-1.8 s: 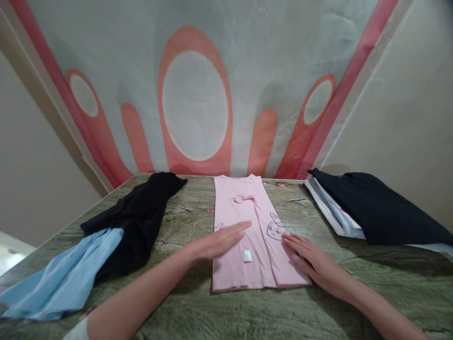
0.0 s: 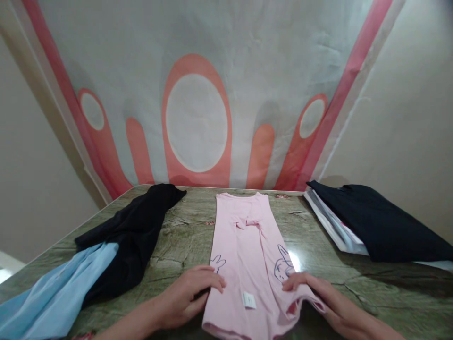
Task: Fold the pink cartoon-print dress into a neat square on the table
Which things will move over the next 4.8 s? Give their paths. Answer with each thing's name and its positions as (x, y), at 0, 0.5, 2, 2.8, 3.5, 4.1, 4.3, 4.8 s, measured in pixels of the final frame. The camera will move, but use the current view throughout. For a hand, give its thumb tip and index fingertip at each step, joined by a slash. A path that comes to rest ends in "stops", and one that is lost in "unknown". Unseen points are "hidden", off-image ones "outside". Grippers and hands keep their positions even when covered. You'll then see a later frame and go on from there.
pink cartoon-print dress: (250, 263) (249, 230) (246, 221) stops
left hand: (213, 296)/(225, 295) (212, 228)/(219, 228) (215, 198)/(219, 192) (217, 194)/(217, 192) (221, 198)/(224, 198) (229, 207)/(230, 198) (218, 197)/(219, 193) (221, 196)/(224, 191)
right hand: (306, 298)/(289, 293) (289, 232)/(278, 224) (264, 203)/(263, 206) (269, 202)/(270, 198) stops

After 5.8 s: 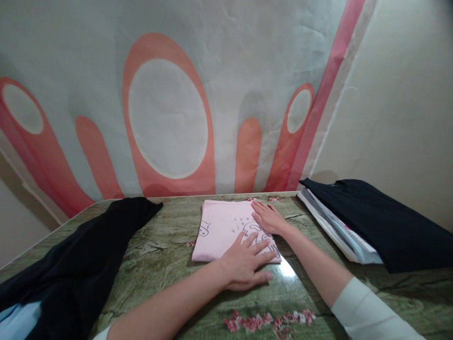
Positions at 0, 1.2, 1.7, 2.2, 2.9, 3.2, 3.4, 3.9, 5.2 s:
pink cartoon-print dress: (231, 230) (231, 230) (238, 225) (236, 223) (237, 276) (235, 275) (235, 275) (231, 254) (234, 260)
right hand: (254, 214)/(251, 204) (236, 233)/(234, 221) (257, 202)/(262, 197) (251, 199)/(251, 198) outside unknown

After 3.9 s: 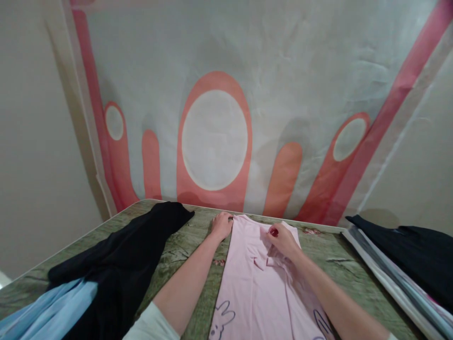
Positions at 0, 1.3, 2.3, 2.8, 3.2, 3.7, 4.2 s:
left hand: (233, 220)/(233, 217) (237, 221)/(239, 216) (241, 229)/(242, 219) (243, 229)/(241, 220) (243, 229)/(242, 220) (243, 228)/(240, 218) (248, 230)/(247, 221)
right hand: (269, 232)/(271, 235) (275, 230)/(274, 225) (267, 229)/(266, 227) (240, 214)/(242, 216) unknown

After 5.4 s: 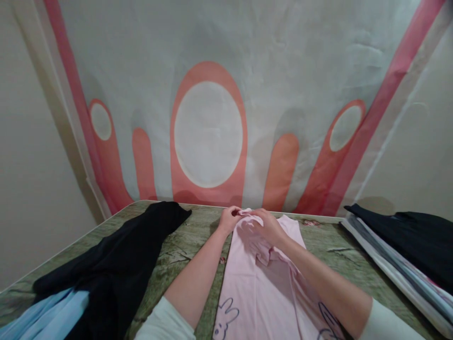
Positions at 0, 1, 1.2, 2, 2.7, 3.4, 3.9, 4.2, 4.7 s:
pink cartoon-print dress: (266, 281) (270, 286) (274, 287) (304, 274) (313, 269) stops
left hand: (245, 215)/(243, 213) (237, 215)/(241, 210) (238, 217)/(240, 214) (224, 244)/(225, 237) (219, 244)/(219, 241) (213, 233)/(214, 235) (212, 237)/(213, 236) (212, 235)/(211, 235) (213, 239)/(210, 242)
right hand: (251, 220)/(247, 216) (242, 250)/(242, 238) (241, 276)/(241, 251) (270, 253)/(259, 256) (235, 267)/(228, 251) (236, 267)/(229, 250) unknown

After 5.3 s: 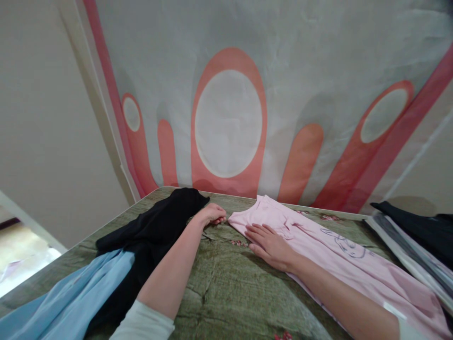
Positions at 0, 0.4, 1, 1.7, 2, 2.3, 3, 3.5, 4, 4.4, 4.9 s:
left hand: (229, 217)/(228, 219) (228, 222)/(227, 221) (237, 217)/(239, 215) (237, 214)/(238, 215) (235, 218)/(235, 218) (235, 217)/(236, 219) (233, 219)/(232, 219) (232, 217)/(230, 218) (226, 219)/(227, 221) (231, 219)/(230, 220) (250, 217)/(254, 215)

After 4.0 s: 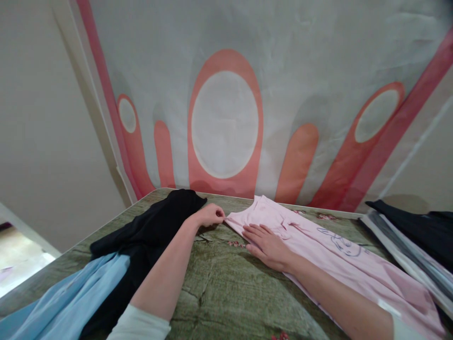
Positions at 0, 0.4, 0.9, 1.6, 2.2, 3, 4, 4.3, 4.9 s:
pink cartoon-print dress: (323, 258) (323, 258) (327, 257) (307, 266) (289, 276) (287, 280) stops
left hand: (223, 220)/(224, 222) (228, 219)/(228, 221) (247, 218)/(251, 215) (256, 234)/(259, 220) (265, 218)/(263, 214) (258, 220)/(258, 219) (270, 221)/(271, 222) (269, 206)/(271, 210) (265, 213)/(266, 207)

